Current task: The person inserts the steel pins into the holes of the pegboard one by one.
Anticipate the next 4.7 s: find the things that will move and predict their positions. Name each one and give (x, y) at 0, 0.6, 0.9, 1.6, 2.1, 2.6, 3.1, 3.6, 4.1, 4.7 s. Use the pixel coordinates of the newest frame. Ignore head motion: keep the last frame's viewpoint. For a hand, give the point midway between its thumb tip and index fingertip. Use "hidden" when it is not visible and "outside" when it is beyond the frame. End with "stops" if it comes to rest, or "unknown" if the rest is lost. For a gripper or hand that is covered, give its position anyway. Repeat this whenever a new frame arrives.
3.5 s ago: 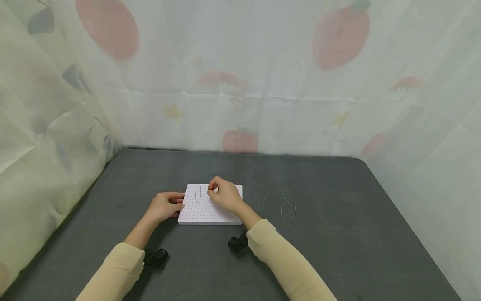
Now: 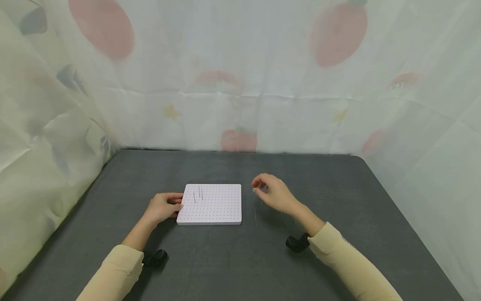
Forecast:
right hand: (248, 189) (279, 192) (290, 196) (300, 207) stops

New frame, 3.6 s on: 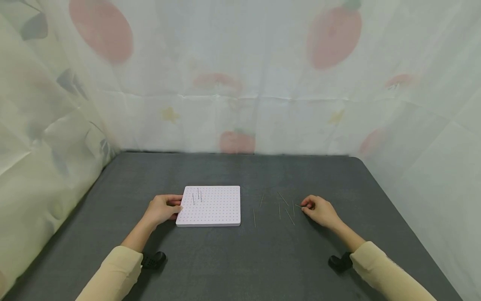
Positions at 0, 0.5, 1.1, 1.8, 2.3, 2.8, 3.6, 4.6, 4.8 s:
thin steel pin: (301, 207) (301, 207) (301, 208) (301, 207) (295, 201) (283, 197) (258, 194) (227, 196) (221, 198)
right hand: (298, 209) (299, 210) (299, 210) (300, 209) (293, 201) (278, 195) (254, 191) (223, 192) (217, 193)

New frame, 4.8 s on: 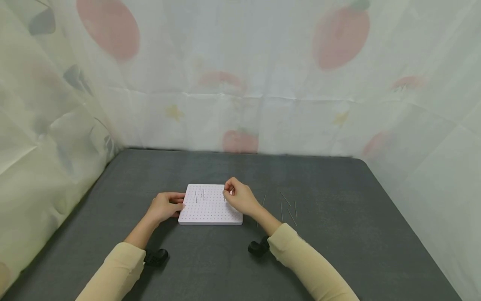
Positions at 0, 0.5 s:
thin steel pin: (224, 197) (213, 199)
right hand: (219, 192) (209, 194)

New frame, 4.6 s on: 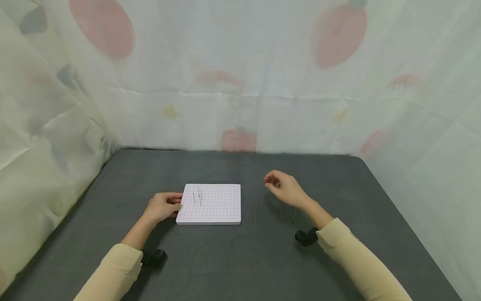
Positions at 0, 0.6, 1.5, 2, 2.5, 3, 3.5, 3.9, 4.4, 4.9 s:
thin steel pin: hidden (294, 208) (294, 208) (294, 205) (293, 202) (293, 200) (293, 200) (293, 201) (292, 202) (291, 195)

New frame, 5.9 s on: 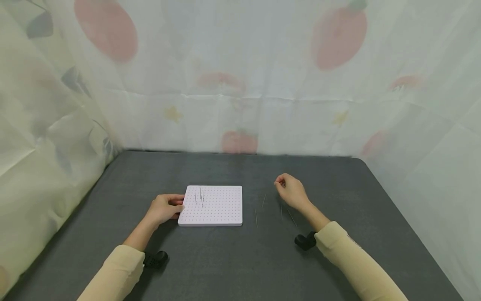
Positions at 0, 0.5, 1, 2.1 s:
thin steel pin: (274, 186) (259, 187) (245, 188) (217, 190)
right hand: (271, 185) (255, 186) (240, 185) (213, 185)

